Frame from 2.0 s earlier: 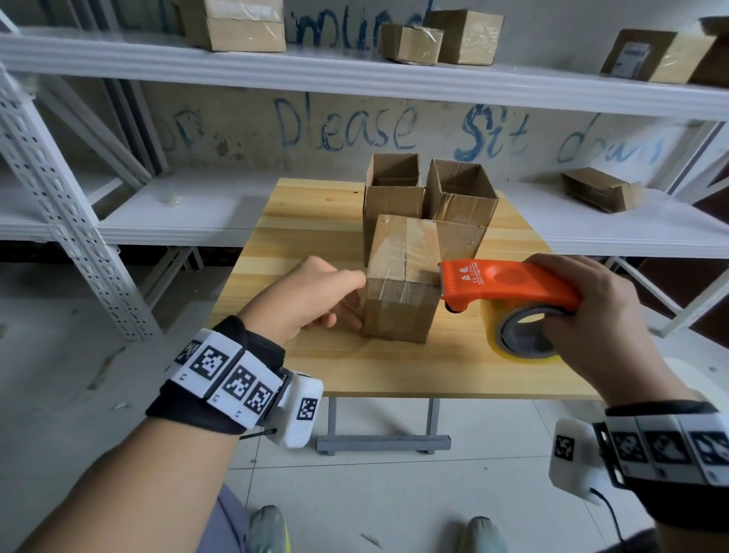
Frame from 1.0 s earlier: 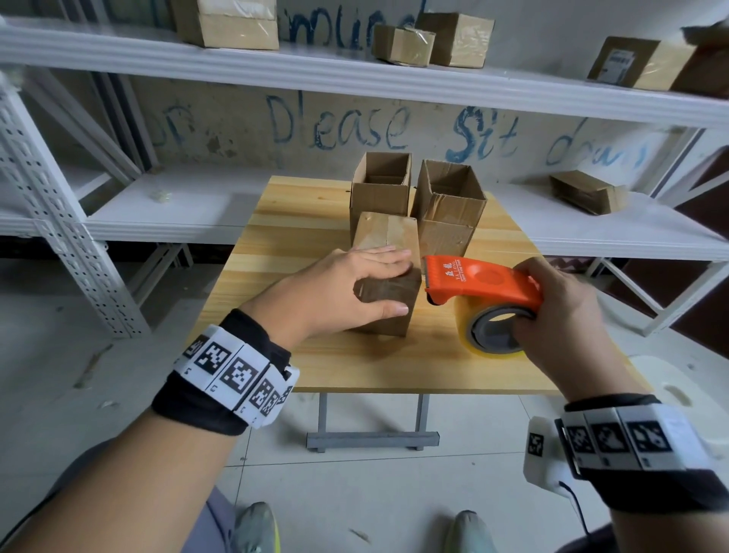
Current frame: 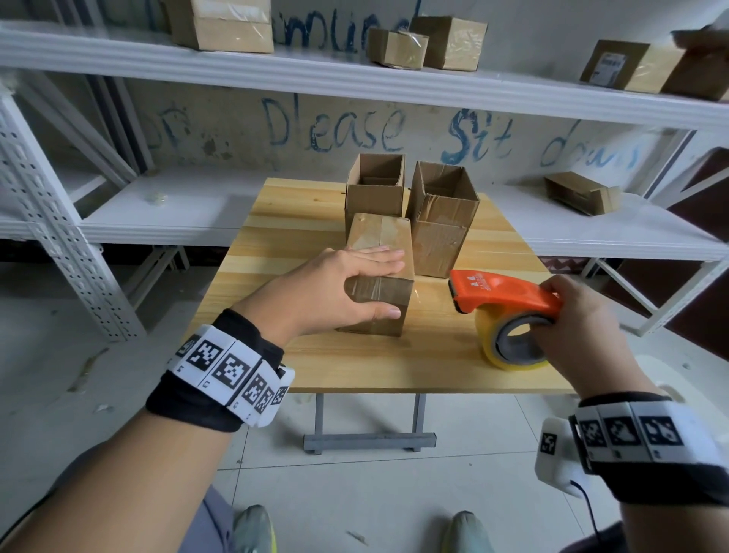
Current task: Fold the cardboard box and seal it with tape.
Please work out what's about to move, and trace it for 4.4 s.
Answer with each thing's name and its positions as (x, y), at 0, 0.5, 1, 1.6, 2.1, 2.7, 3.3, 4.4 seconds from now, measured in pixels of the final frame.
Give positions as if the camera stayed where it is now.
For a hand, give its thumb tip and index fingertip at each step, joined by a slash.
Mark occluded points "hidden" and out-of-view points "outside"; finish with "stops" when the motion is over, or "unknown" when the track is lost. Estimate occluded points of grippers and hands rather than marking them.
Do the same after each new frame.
closed taped cardboard box: (378, 273) (378, 273) (379, 272) (378, 271) (378, 270) (379, 272) (364, 263) (364, 275)
left hand: (397, 313)/(405, 260) (401, 320)/(405, 263) (406, 325)/(406, 259) (411, 318)/(404, 259) (409, 322)/(403, 262) (406, 322)/(402, 265) (386, 320)/(392, 251) (373, 284)/(386, 260)
right hand: (550, 329)/(538, 302) (524, 306)/(504, 286) (506, 304)/(493, 272) (500, 264)/(489, 266) (486, 256)/(481, 257) (476, 244)/(471, 247) (443, 270)/(433, 270) (442, 288)/(423, 283)

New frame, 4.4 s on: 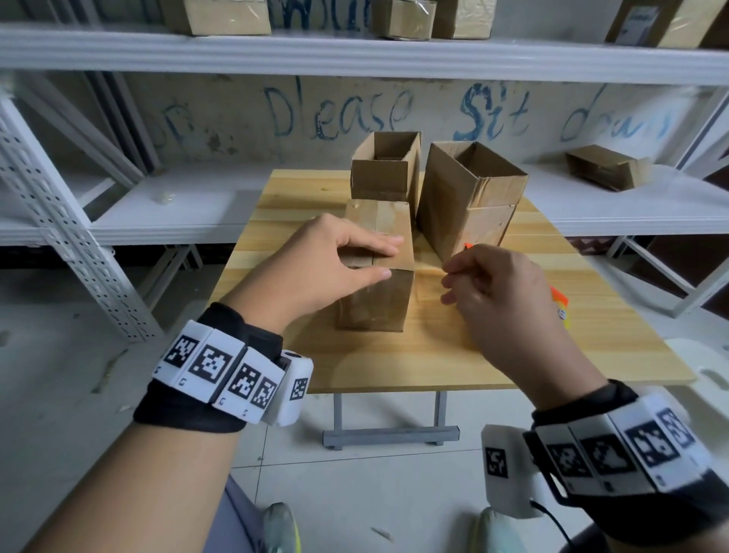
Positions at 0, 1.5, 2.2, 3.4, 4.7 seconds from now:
left hand: (388, 274)/(400, 247) (387, 293)/(402, 247) (324, 282)/(365, 255) (345, 284)/(361, 253) (361, 277)/(369, 250)
right hand: (465, 276)/(443, 271) (394, 310)/(399, 315) (420, 277)/(407, 257) (402, 285)/(386, 250) (375, 289)/(391, 256)

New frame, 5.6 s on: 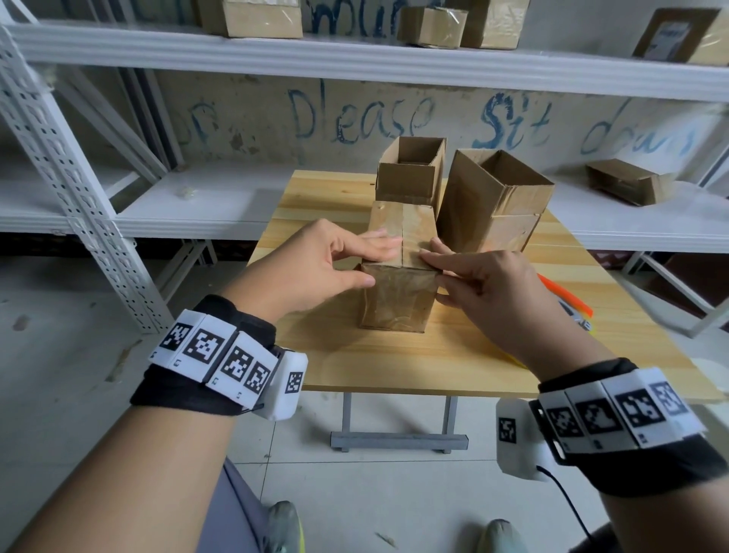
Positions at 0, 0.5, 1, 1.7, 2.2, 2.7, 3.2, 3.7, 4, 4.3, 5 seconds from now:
closed taped cardboard box: (400, 266) (397, 267) (400, 279) (405, 281) (398, 276) (398, 274) (401, 271) (400, 267) (404, 268) (408, 267) (396, 284)
left hand: (369, 287)/(397, 253) (370, 273)/(381, 253) (337, 228)/(350, 224) (364, 239)/(351, 200) (364, 263)/(398, 231) (392, 294)/(397, 231) (391, 288)/(400, 223) (393, 282)/(394, 233) (399, 280)/(400, 227) (404, 283)/(406, 231) (394, 209)/(415, 233)
right hand: (439, 282)/(425, 252) (435, 286)/(433, 267) (378, 320)/(363, 282) (438, 292)/(456, 221) (416, 305)/(438, 247) (439, 287)/(445, 266) (559, 320)/(564, 320) (546, 279)/(544, 244) (530, 272)/(528, 241) (518, 268)/(515, 238) (511, 281)/(502, 232)

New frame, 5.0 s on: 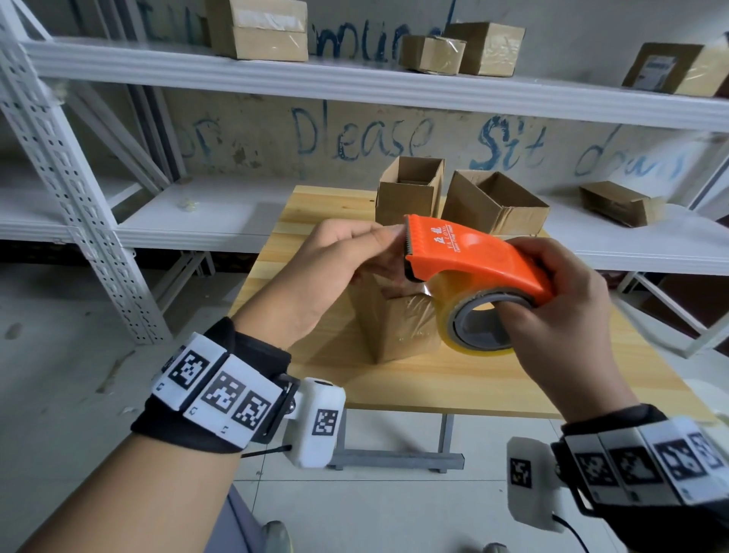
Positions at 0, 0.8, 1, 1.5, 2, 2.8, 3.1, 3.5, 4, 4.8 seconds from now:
closed taped cardboard box: (395, 302) (403, 289) (414, 288) stops
left hand: (395, 229)/(414, 253) (404, 308)/(406, 253) (397, 276)/(406, 243) (398, 255)/(423, 267) (396, 268)/(407, 272) (379, 264)/(403, 264) (375, 259)/(390, 256) (363, 262)/(372, 264) (378, 258)/(378, 261) (370, 284)/(374, 284)
right hand: (507, 301)/(499, 253) (514, 295)/(505, 249) (511, 296)/(505, 250) (515, 298)/(507, 248) (508, 304)/(510, 249) (524, 305)/(524, 246) (546, 302)/(525, 245) (565, 304)/(540, 247) (568, 301)/(544, 245) (551, 301)/(531, 249)

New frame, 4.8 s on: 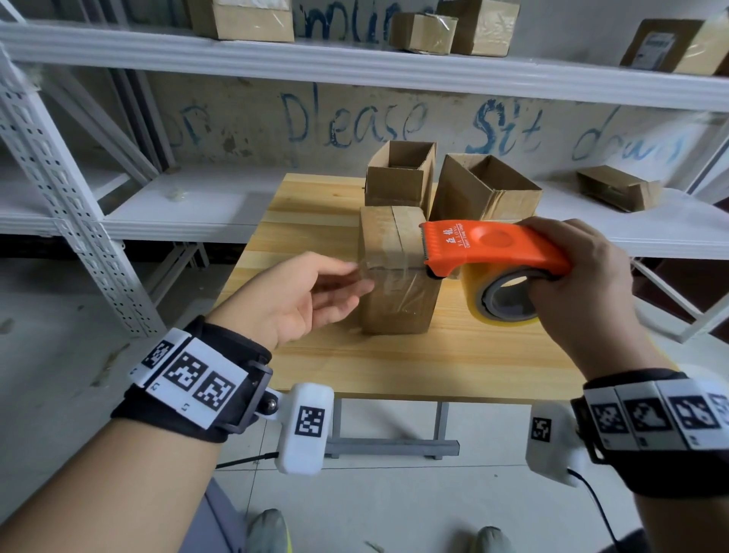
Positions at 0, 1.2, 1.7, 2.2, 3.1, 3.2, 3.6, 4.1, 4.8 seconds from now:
left hand: (356, 271)/(361, 271) (341, 239)/(339, 247) (388, 278)/(414, 268) (397, 283)/(413, 292) (392, 265)/(407, 255) (392, 264)/(408, 255) (385, 262)/(404, 255) (380, 262)/(402, 254) (387, 264)/(403, 252)
right hand: (542, 285)/(521, 232) (536, 291)/(515, 239) (525, 293)/(505, 242) (539, 296)/(519, 253) (578, 319)/(557, 277) (576, 318)/(562, 282) (575, 321)/(555, 288) (577, 314)/(551, 283) (515, 250)/(501, 241)

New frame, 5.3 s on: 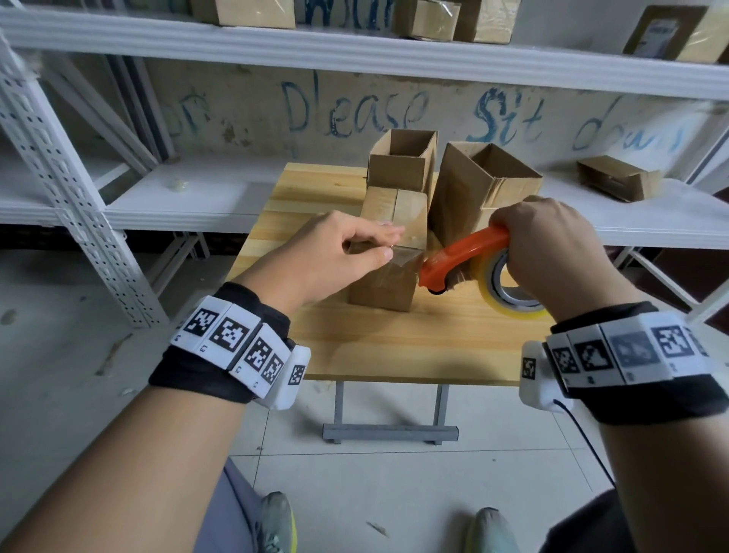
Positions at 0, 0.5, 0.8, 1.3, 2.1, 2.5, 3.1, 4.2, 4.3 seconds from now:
left hand: (387, 253)/(403, 243) (385, 249)/(399, 247) (383, 249)/(387, 254) (372, 246)/(388, 237) (378, 242)/(393, 230) (406, 249)/(394, 236) (351, 256)/(397, 236) (356, 259)/(393, 228) (360, 259)/(395, 231)
right hand: (511, 235)/(497, 242) (503, 231)/(488, 237) (502, 245)/(483, 251) (460, 260)/(440, 261) (521, 284)/(537, 294) (435, 271)/(422, 260) (410, 251)/(418, 281) (413, 256)/(419, 281) (410, 263)/(415, 281)

